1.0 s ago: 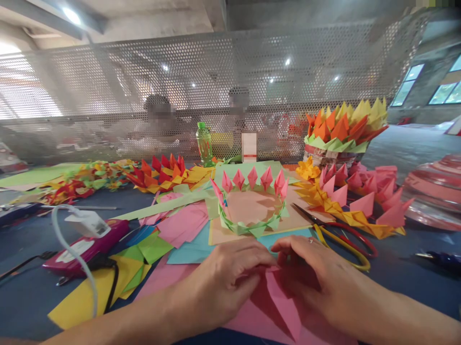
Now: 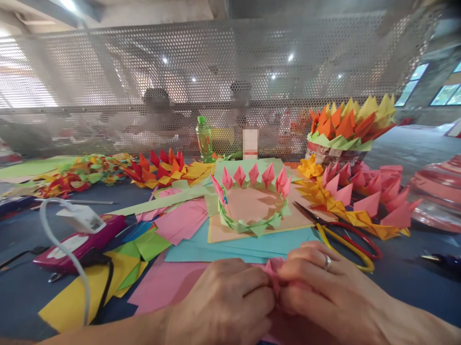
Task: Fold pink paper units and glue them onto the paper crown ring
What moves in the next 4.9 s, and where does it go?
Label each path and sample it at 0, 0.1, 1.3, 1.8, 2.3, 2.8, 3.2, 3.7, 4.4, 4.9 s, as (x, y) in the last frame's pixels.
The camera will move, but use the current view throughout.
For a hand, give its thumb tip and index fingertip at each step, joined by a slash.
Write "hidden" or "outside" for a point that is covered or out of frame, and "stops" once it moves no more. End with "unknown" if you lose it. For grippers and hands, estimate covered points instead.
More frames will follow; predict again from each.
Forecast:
folded pink paper unit: (274, 278) (277, 285) (276, 279) (271, 274) (278, 274) (278, 273) (278, 285) (279, 289) stops
left hand: (275, 306)/(261, 330) (276, 308)/(258, 332) (275, 304)/(271, 319) (274, 304)/(277, 309) (265, 299)/(282, 285) (268, 303)/(277, 288) (270, 295)/(271, 311) (275, 330)/(264, 330) (271, 329)/(276, 325) (275, 331)/(283, 315)
right hand: (288, 296)/(286, 312) (288, 310)/(291, 325) (297, 285)/(285, 303) (307, 280)/(276, 279) (305, 271)/(282, 268) (307, 276)/(290, 280) (292, 298)/(283, 295) (294, 293)/(302, 317) (291, 304)/(288, 317) (292, 298)/(305, 306)

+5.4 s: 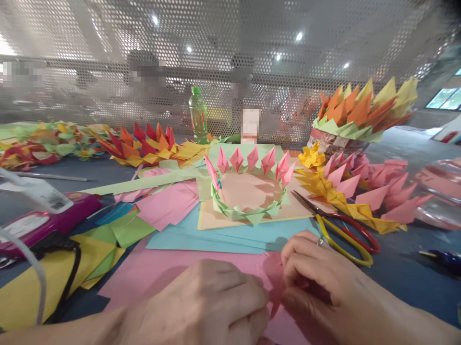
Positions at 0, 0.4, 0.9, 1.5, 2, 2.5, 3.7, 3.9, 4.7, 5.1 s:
folded pink paper unit: (274, 284) (275, 284) (274, 281) (274, 280) (274, 280) (274, 281) (267, 283) (270, 289) (271, 290) (270, 297)
left hand: (275, 340)/(278, 313) (277, 338)/(276, 320) (270, 328)/(278, 322) (271, 321)/(265, 329) (270, 321)/(264, 335) (269, 314)/(258, 339) (256, 271)/(280, 274) (256, 275)/(285, 270) (256, 267)/(279, 266) (254, 260)/(286, 243)
right hand: (280, 286)/(298, 299) (286, 286)/(299, 304) (285, 285)/(297, 299) (284, 284)/(304, 299) (281, 285)/(302, 293) (281, 273)/(290, 270) (292, 268)/(288, 271) (289, 270)/(284, 268) (296, 267)/(290, 279) (293, 278)/(284, 281)

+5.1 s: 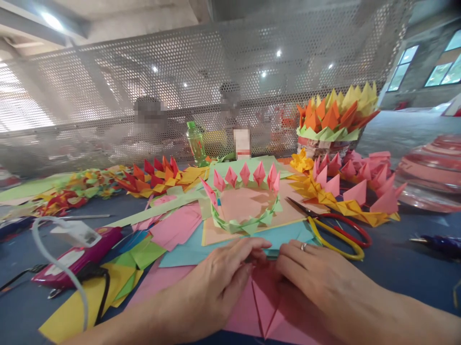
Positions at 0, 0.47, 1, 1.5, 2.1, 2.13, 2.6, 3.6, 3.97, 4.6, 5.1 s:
folded pink paper unit: (267, 298) (269, 304) (265, 301) (267, 251) (264, 285) (264, 287) (265, 276) (263, 271) (264, 271) (270, 273) (275, 275)
left hand: (248, 265)/(271, 246) (260, 265)/(272, 248) (264, 275)/(273, 282) (263, 269)/(261, 240) (263, 314)/(270, 290) (261, 310)/(271, 295) (261, 295)/(271, 306) (257, 275)/(261, 289) (254, 274)/(264, 284) stops
right hand: (291, 280)/(281, 284) (282, 280)/(278, 287) (289, 272)/(280, 282) (280, 278)/(282, 271) (293, 274)/(284, 300) (292, 275)/(285, 302) (280, 285)/(281, 301) (284, 286)/(274, 290) (282, 286)/(274, 290) (311, 292)/(283, 311) (310, 285)/(302, 314)

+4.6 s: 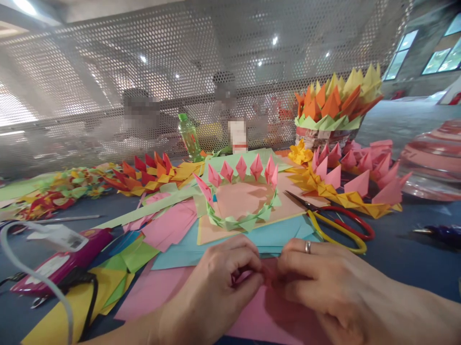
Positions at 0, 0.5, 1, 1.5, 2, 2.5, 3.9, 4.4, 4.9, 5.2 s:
folded pink paper unit: (269, 272) (274, 274) (265, 270) (264, 271) (266, 272) (255, 271) (242, 293) (273, 310) (278, 269) (274, 279)
left hand: (254, 272)/(263, 284) (253, 273)/(263, 285) (254, 274)/(264, 283) (242, 270)/(260, 268) (241, 287)/(271, 287) (229, 304)/(249, 314) (246, 276)/(244, 277) (265, 296)/(267, 265) (286, 338)/(261, 271) (271, 305)/(277, 307)
right hand: (313, 291)/(283, 312) (312, 284)/(304, 314) (302, 291)/(283, 321) (310, 291)/(288, 313) (295, 290)/(285, 315) (282, 287)/(288, 304) (304, 273)/(287, 297) (286, 283)/(269, 293) (299, 265)/(289, 273) (292, 280)/(278, 279)

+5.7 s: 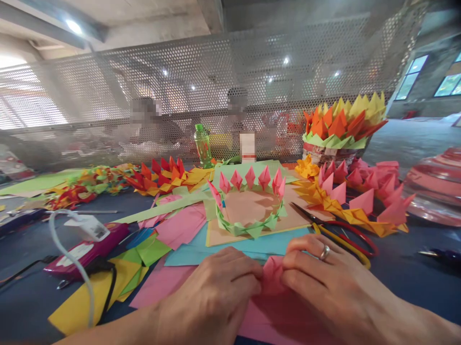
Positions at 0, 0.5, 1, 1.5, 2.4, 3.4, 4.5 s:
folded pink paper unit: (272, 277) (276, 293) (273, 285) (270, 286) (267, 285) (265, 286) (262, 284)
left hand: (248, 284)/(272, 298) (266, 304)/(266, 322) (274, 315)/(272, 321) (264, 298)/(271, 316) (257, 289)/(254, 303) (254, 292)/(255, 291) (255, 285)/(260, 285)
right hand: (293, 274)/(286, 290) (283, 291)/(286, 300) (283, 302)/(284, 315) (283, 299)/(288, 314) (290, 299)/(289, 306) (281, 292)/(287, 298) (279, 281)/(273, 283)

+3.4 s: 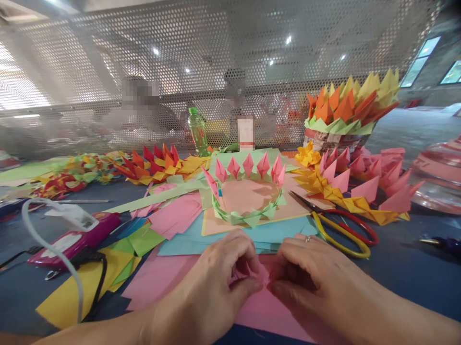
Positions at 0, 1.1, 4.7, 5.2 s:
left hand: (251, 280)/(252, 280) (252, 274)/(257, 274) (267, 341)/outside (264, 341)/outside
right hand: (278, 280)/(284, 286) (277, 270)/(270, 272) (268, 303)/(273, 307) (272, 288)/(273, 289)

